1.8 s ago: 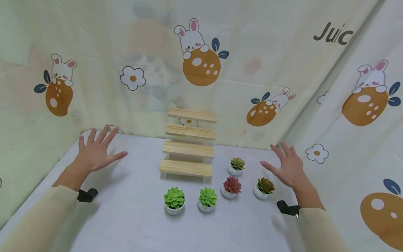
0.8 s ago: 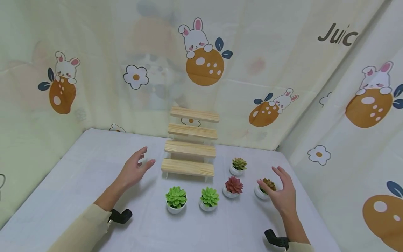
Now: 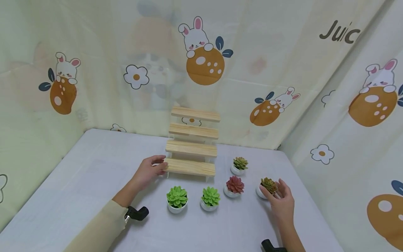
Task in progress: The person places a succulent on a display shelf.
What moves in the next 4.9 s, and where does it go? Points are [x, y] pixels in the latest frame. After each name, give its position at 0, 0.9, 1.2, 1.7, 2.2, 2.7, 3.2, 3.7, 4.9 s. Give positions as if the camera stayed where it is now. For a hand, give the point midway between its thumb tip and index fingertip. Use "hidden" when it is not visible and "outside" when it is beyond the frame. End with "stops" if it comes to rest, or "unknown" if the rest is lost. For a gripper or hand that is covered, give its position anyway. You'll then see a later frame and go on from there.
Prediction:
orange-tipped green succulent in white pot: [267, 188] [267, 188] [267, 188] [267, 187] [263, 181] [254, 170] [243, 159] [230, 149] [206, 130]
right hand: [275, 180] [271, 186] [270, 186] [270, 186] [265, 179] [258, 169] [247, 159] [234, 150] [211, 131]

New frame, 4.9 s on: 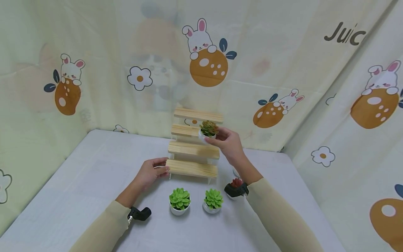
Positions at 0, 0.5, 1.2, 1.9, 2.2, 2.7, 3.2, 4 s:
orange-tipped green succulent in white pot: [208, 132] [200, 124] [191, 112] [190, 105] stops
right hand: [213, 133] [205, 126] [197, 114] [196, 107] [195, 106] [194, 107] [194, 107] [207, 109]

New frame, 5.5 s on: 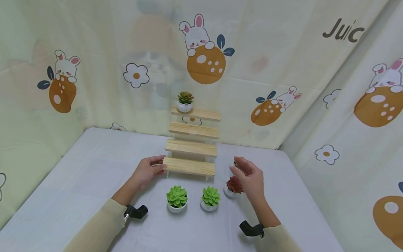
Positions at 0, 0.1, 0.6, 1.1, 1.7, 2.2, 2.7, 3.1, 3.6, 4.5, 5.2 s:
red succulent in white pot: [234, 186] [234, 186] [234, 186] [235, 187] [235, 186] [235, 186] [234, 186] [233, 180] [230, 171] [224, 151] [221, 131]
right hand: [239, 161] [240, 165] [244, 181] [240, 185] [238, 185] [238, 186] [237, 185] [237, 179] [234, 171] [227, 151] [225, 131]

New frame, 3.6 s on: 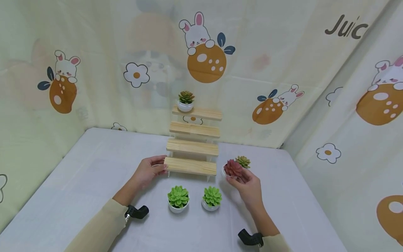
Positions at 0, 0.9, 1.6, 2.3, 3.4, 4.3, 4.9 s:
red succulent in white pot: [232, 170] [225, 150] [222, 131] [218, 118] [215, 106] stops
right hand: [236, 170] [228, 150] [226, 131] [221, 119] [220, 107] stops

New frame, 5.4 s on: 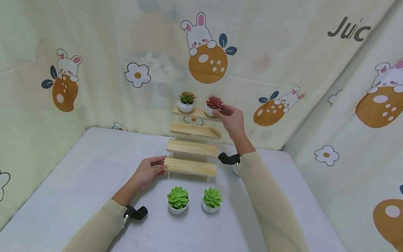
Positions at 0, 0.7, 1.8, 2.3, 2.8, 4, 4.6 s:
right hand: [222, 109] [232, 123] [253, 159] [253, 162] [250, 164] [246, 165] [244, 166]

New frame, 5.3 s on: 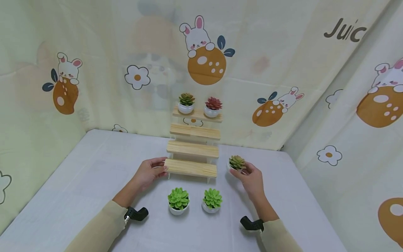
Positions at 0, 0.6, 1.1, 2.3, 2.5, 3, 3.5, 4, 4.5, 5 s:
olive-green succulent in white pot: [236, 165] [230, 157] [224, 149] [202, 131] [200, 128] [192, 126] [187, 125] [184, 123] stops
right hand: [240, 164] [234, 156] [227, 149] [208, 131] [205, 129] [197, 127] [193, 125] stops

